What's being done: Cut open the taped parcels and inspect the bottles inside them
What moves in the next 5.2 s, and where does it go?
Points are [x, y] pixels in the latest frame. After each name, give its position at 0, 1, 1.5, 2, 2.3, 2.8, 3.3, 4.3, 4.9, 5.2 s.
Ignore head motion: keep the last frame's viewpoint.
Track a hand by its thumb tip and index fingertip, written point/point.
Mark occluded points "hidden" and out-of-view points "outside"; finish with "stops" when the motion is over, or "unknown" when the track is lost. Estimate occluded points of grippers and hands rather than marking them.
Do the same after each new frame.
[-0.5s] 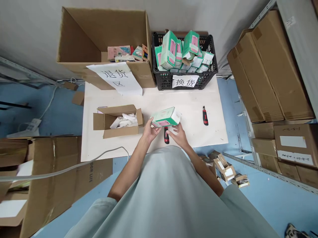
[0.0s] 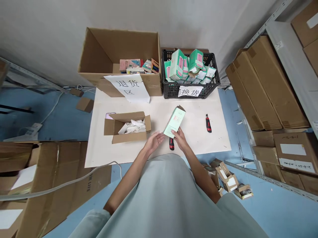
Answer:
green and white product box: [174, 122] [164, 138] [169, 138] [167, 145] [171, 143] [183, 136] [181, 128] stops
pink bottle: hidden hidden hidden hidden [160, 128] [154, 119] [156, 125] [163, 125] [166, 124] [166, 124]
left hand: [162, 132]/[161, 133] [158, 123]/[160, 122] [161, 126]/[163, 122] unknown
right hand: [171, 130]/[173, 123] [171, 148]/[165, 140] [177, 144]/[170, 141] [174, 143]/[170, 145] [177, 142]/[172, 142] [184, 139]/[185, 135] [169, 136]/[175, 126] [173, 131]/[162, 135] [167, 136]/[172, 127] [176, 129]/[168, 134]

